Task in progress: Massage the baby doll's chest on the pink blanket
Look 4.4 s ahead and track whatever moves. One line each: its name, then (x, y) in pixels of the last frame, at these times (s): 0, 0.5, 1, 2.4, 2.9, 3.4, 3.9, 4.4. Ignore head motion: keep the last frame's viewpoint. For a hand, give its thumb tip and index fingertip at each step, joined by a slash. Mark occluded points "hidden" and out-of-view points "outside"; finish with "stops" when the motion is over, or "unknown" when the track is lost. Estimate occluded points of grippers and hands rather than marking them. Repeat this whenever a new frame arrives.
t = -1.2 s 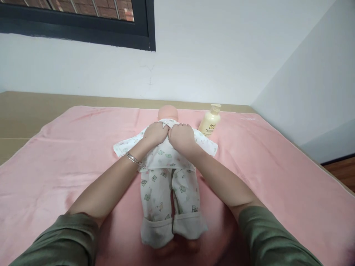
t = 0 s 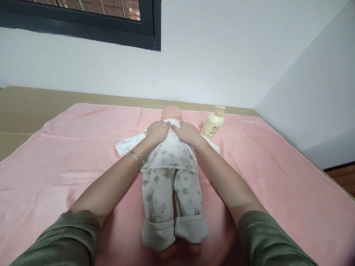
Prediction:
left hand: (168, 121)/(165, 127) (168, 121)/(165, 128) (168, 122)/(165, 128) (168, 127)/(167, 129) (172, 130)/(169, 130) (166, 123)/(165, 129) (167, 124)/(166, 129) (169, 124)/(165, 128)

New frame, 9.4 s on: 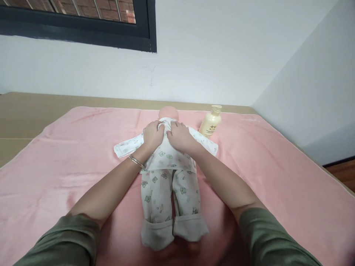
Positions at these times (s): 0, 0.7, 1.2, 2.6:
left hand: (161, 124)/(163, 124) (155, 123)/(160, 127) (156, 124)/(160, 126) (204, 102)/(207, 104)
right hand: (169, 129)/(170, 125) (166, 130)/(162, 119) (166, 130)/(162, 121) (204, 107)/(207, 105)

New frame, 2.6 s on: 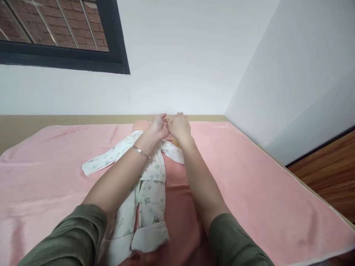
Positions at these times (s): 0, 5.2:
right hand: (169, 119)/(174, 116) outside

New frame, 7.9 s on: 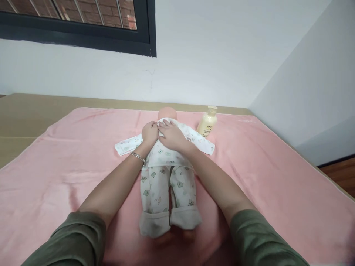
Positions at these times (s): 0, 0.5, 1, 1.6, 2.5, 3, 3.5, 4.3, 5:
left hand: (155, 124)/(160, 126) (155, 125)/(160, 126) (156, 124)/(160, 125) (156, 124)/(160, 126) (170, 128)/(167, 132) (168, 124)/(163, 127) (163, 121)/(159, 126) (168, 124)/(161, 126) (167, 124)/(160, 124)
right hand: (160, 134)/(157, 125) (160, 133)/(158, 125) (160, 132)/(162, 122) (167, 125)/(176, 119) (170, 123)/(173, 126) (171, 123)/(173, 128) (169, 131)/(171, 136) (170, 128)/(172, 130) (170, 125)/(174, 126)

